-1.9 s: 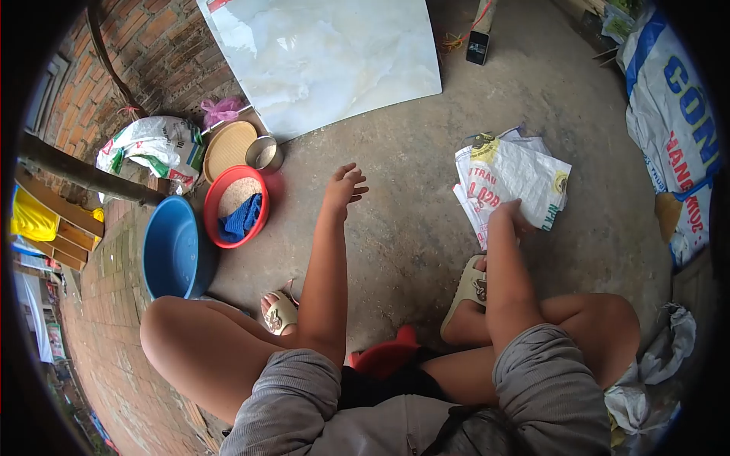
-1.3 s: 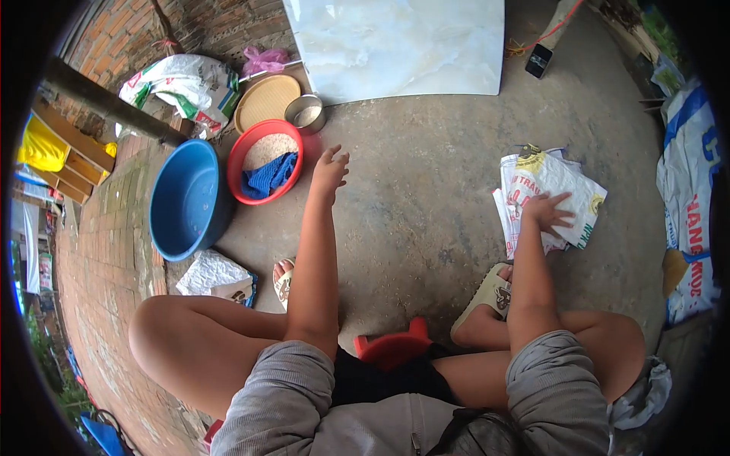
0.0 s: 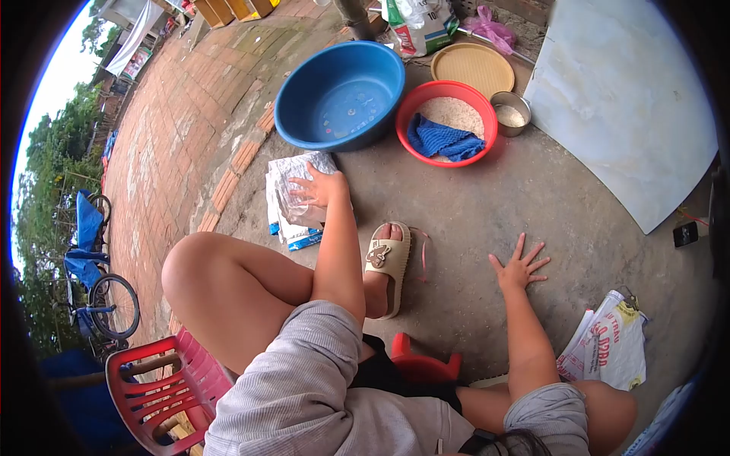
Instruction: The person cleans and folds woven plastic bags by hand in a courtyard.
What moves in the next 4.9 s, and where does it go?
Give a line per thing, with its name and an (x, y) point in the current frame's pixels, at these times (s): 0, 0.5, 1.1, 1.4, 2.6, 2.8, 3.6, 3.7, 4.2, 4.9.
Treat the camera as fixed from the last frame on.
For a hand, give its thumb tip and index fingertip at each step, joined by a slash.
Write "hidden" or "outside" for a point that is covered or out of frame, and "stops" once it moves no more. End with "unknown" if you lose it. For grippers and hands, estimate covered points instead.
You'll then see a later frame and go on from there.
white woven sack with blue stripes: (299, 199) (296, 207) (541, 175) hidden (668, 246) (637, 206) (667, 270) (670, 269) (699, 238) (714, 229)
left hand: (334, 177)/(305, 169) (339, 200)/(325, 190) (396, 73)/(367, 18) unknown
right hand: (492, 260)/(525, 234) (491, 259)/(525, 234) (489, 238)/(513, 218) (563, 205)/(589, 167) (682, 247)/(668, 252) (684, 253)/(679, 257) (699, 222)/(700, 206) (708, 229)/(709, 214) unknown

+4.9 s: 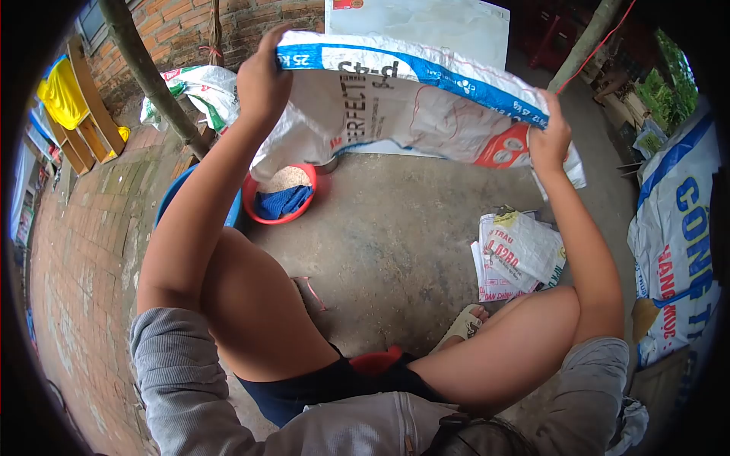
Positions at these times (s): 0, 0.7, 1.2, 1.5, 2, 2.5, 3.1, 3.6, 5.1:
white woven sack with blue stripes: (408, 103) (413, 101) (398, 158) (406, 119) (403, 167) (412, 193) (408, 188) (406, 192) (419, 212)
left hand: (287, 68)/(294, 39) (287, 63)/(299, 22) (295, 144)/(302, 134) (296, 96)/(310, 74) (322, 195)/(325, 179) (344, 194)/(341, 187) (365, 168)/(362, 166) (331, 203)/(336, 191) (371, 246)/(372, 247)
right hand: (539, 122)/(537, 94) (542, 122)/(540, 94) (494, 180)/(495, 182) (535, 136)/(530, 113) (507, 216)/(502, 201) (451, 229)/(428, 216) (459, 201)/(452, 190) (476, 201)/(475, 197) (410, 246)/(412, 236)

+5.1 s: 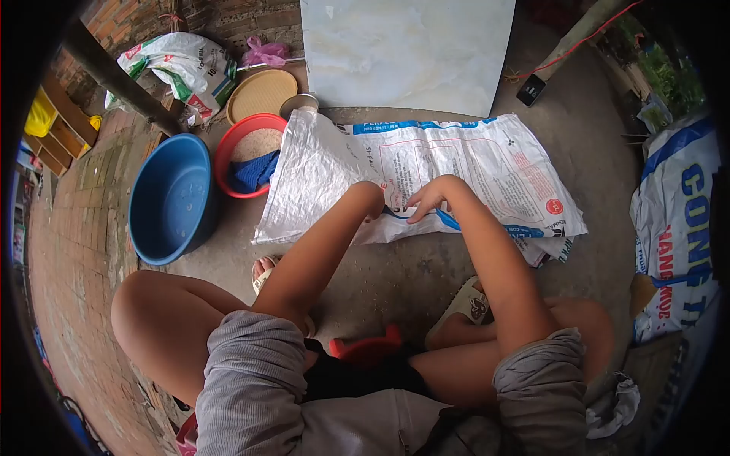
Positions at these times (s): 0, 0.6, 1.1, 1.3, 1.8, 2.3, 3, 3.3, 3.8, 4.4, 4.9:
white woven sack with blue stripes: (416, 177) (409, 188) (391, 173) (390, 171) (386, 165) (383, 156) (383, 163) (382, 164) (372, 173) (401, 169) (414, 168)
left hand: (362, 217)/(363, 218) (384, 228)/(386, 222) (336, 159)/(339, 155) (334, 153)/(333, 148) (317, 143)/(317, 136) (321, 126)/(320, 122) unknown
right hand: (407, 218)/(409, 203) (377, 196)/(383, 199) (424, 192)/(422, 185) (447, 172)/(448, 160) (442, 144)/(428, 128) (440, 145)/(421, 124) (392, 168)/(404, 148) (385, 190)/(399, 161) (393, 209)/(388, 187) (395, 216)/(392, 199) (445, 188)/(446, 180)

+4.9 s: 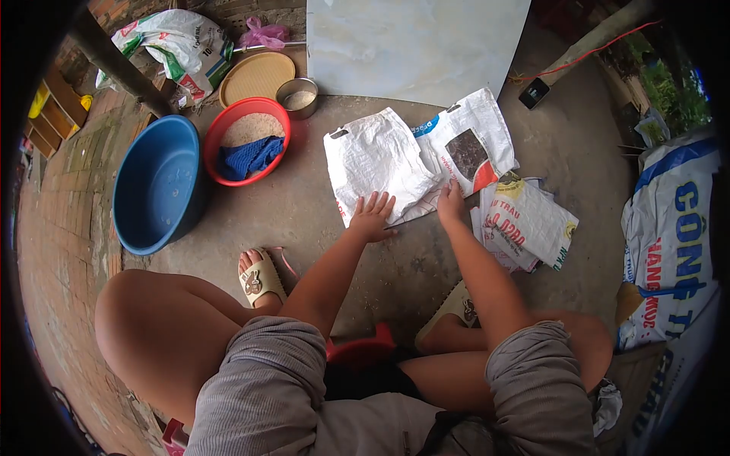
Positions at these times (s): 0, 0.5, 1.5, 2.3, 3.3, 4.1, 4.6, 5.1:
white woven sack with blue stripes: (413, 163) (411, 166) (400, 154) (421, 161) (416, 164) (420, 178) stops
left hand: (395, 232)/(393, 198) (356, 188)/(329, 187) (426, 144)/(395, 107) (426, 212)/(427, 175) (420, 191)/(409, 162) (417, 223)/(416, 192) (416, 219)/(414, 190) (381, 198)/(368, 180)
right hand: (443, 186)/(444, 178) (424, 182)/(435, 168) (381, 174)/(367, 172) (437, 163)/(446, 140) (419, 177)/(424, 156) (418, 206)/(427, 181) (415, 204)/(423, 179) (437, 200)/(456, 177)

